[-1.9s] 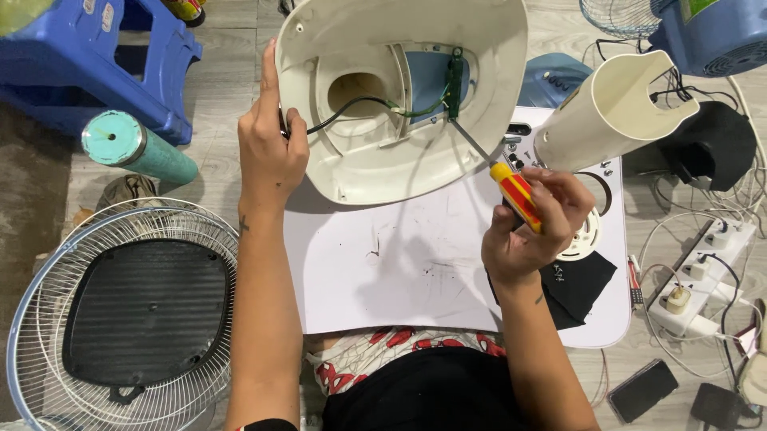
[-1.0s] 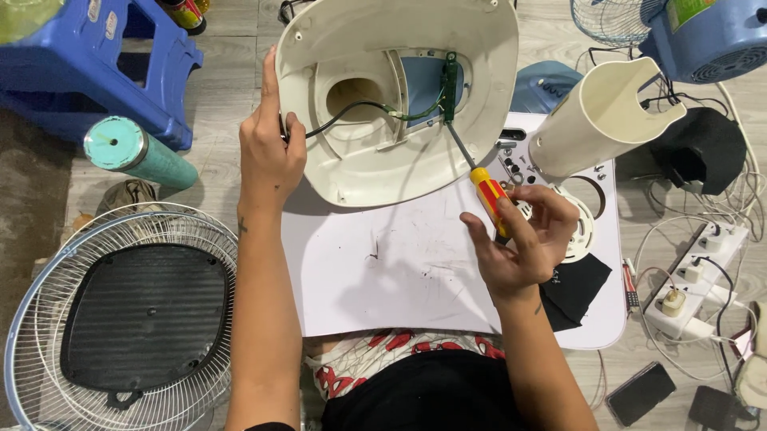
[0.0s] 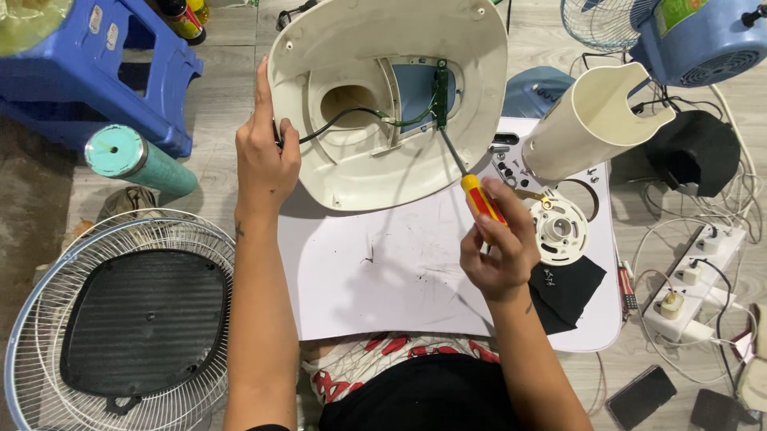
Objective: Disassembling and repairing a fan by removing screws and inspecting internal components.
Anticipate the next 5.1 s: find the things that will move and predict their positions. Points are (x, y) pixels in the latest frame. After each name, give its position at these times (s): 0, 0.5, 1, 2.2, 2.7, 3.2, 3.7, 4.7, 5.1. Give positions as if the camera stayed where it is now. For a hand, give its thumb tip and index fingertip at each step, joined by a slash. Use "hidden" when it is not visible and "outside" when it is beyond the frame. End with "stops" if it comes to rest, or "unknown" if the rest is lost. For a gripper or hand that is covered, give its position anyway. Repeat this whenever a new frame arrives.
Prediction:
yellow and red screwdriver: (472, 186) (458, 184) (470, 161) (453, 181) (480, 177) (490, 173) (545, 146) (550, 148) (525, 123)
right hand: (472, 219)/(482, 214) (444, 218)/(452, 220) (449, 155)/(507, 151) (433, 158)/(448, 169) (454, 155)/(458, 166) (464, 157)/(473, 147) (500, 156)/(510, 140) (511, 130)/(531, 125) (496, 100)/(513, 102)

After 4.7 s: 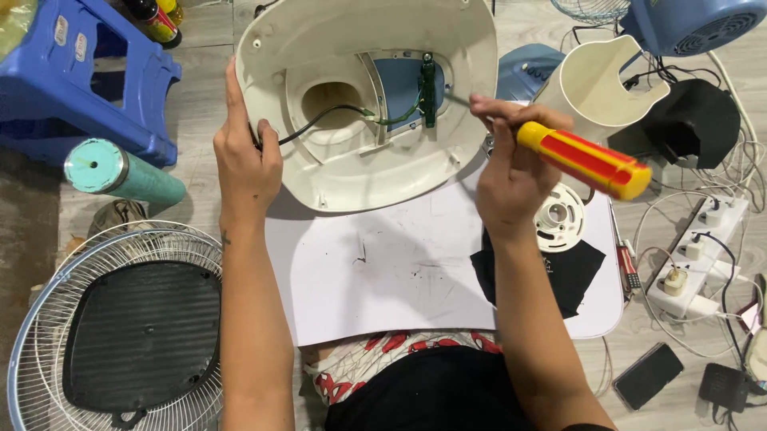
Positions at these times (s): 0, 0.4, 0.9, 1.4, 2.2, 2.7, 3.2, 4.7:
yellow and red screwdriver: (539, 138) (513, 113) (489, 123) (471, 118) (443, 121) (467, 103) (457, 105) (483, 46)
right hand: (497, 121)/(518, 115) (480, 90)/(498, 92) (458, 97)/(489, 105) (440, 89)/(453, 94) (421, 93)/(433, 98) (441, 90)/(434, 88) (425, 82)/(433, 75) (442, 57)/(448, 50)

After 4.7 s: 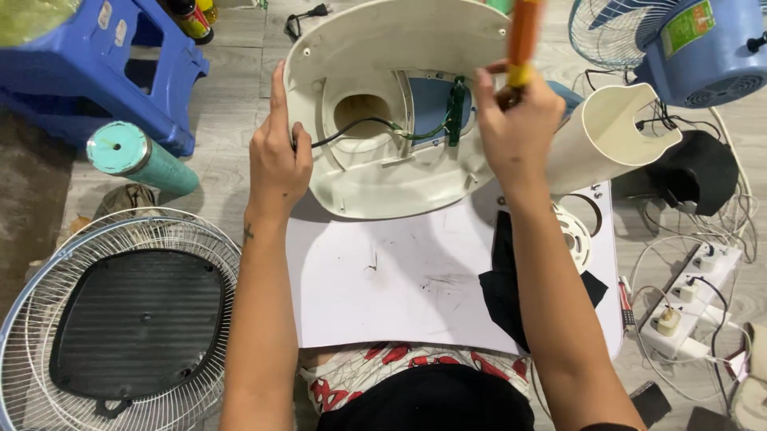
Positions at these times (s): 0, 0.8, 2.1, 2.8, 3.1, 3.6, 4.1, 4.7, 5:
yellow and red screwdriver: (519, 74) (501, 170) (407, 263) stops
cream plastic fan base: (401, 109) (405, 112) (384, 116) (390, 100) (392, 98) (410, 111) (412, 97) (417, 93) (412, 105)
green switch assembly with blue buttons: (455, 111) (455, 111) (455, 111) (456, 114) (421, 153) (379, 203) (393, 201) (408, 198) (413, 196)
left hand: (295, 131)/(276, 66) (295, 129)/(277, 68) (294, 130)/(266, 70) (461, 133)/(450, 104) (417, 163)/(408, 130) (384, 215)/(380, 188) (397, 215)/(393, 189) (391, 212)/(409, 188) (406, 205)/(409, 193)
right hand: (480, 80)/(487, 75) (493, 177)/(501, 170) (492, 165)/(509, 128) (489, 171)/(497, 139) (484, 173)/(496, 138) (497, 170)/(516, 142) (494, 166)/(513, 139) (497, 161)/(551, 119) (569, 247)/(574, 222)

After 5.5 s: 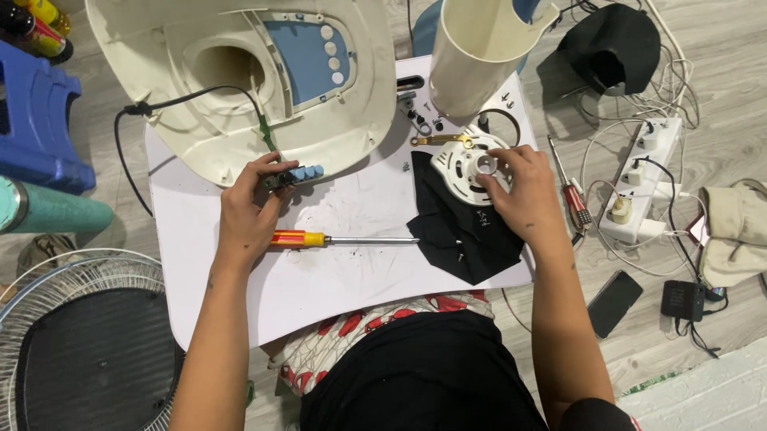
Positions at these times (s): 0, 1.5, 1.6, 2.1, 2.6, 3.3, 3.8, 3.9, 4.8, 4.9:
green switch assembly with blue buttons: (295, 176) (283, 180) (283, 180) (280, 179) (272, 185) (289, 181) stops
round white slotted motor plate: (476, 168) (357, 210) (354, 208) (356, 204) (233, 268) (73, 340) stops
cream cylindrical motor housing: (482, 50) (482, 50) (482, 50) (482, 50) (482, 50) (482, 50) (492, 75) (489, 78) (129, 369) (134, 366)
left hand: (291, 185)/(285, 172) (282, 189)/(275, 176) (282, 188)/(276, 175) (283, 189)/(275, 168) (281, 198)/(273, 175) (293, 190)/(287, 174) stops
right hand: (478, 180)/(486, 154) (371, 222)/(360, 191) (369, 222)/(355, 191) (361, 220)/(354, 191) (249, 308)/(216, 270) (412, 126)/(454, 76) (467, 123)/(488, 141) (468, 131)/(487, 150) (121, 387)/(122, 394) (139, 408)/(126, 418)

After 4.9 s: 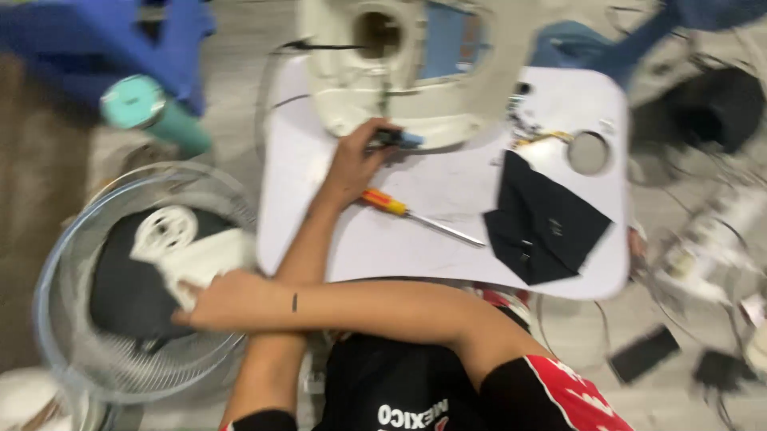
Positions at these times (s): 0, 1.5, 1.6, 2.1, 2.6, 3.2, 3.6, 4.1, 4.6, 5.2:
green switch assembly with blue buttons: (398, 139) (414, 137) (414, 138) (412, 138) (408, 137) stops
cream cylindrical motor housing: (210, 266) (197, 243) stops
bunch of small silver screws: (555, 227) (575, 237) (583, 235) (609, 135) (568, 89) hidden hidden hidden hidden (570, 93)
right hand: (207, 302)/(192, 308) (568, 244)/(570, 234) (575, 245)/(580, 234) (606, 141)/(614, 126) (576, 96)/(565, 84) (554, 113)/(550, 95) (543, 131)/(528, 114) (536, 127)/(526, 113) (545, 120)/(540, 114) (574, 117)/(570, 102)

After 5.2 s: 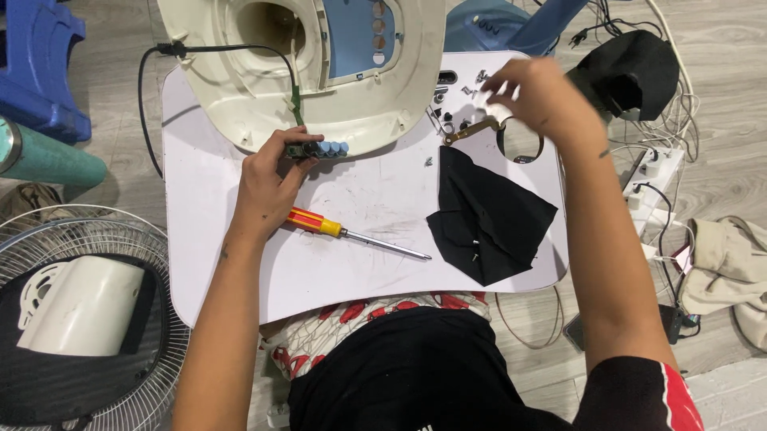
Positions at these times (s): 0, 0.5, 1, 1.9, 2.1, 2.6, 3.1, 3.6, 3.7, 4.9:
pair of small silver screws: (475, 248) (475, 248) (475, 248) (480, 251) (479, 247) (481, 248) (475, 250) (461, 235) (452, 208) (431, 206)
right hand: (491, 102)/(485, 86) (473, 117)/(469, 109) (476, 186)/(474, 163) (480, 259)/(478, 245) (480, 257)/(479, 245) (487, 253)/(488, 250) (481, 255)/(480, 250) (467, 240)/(467, 233) (457, 216)/(457, 208) (450, 231)/(458, 228)

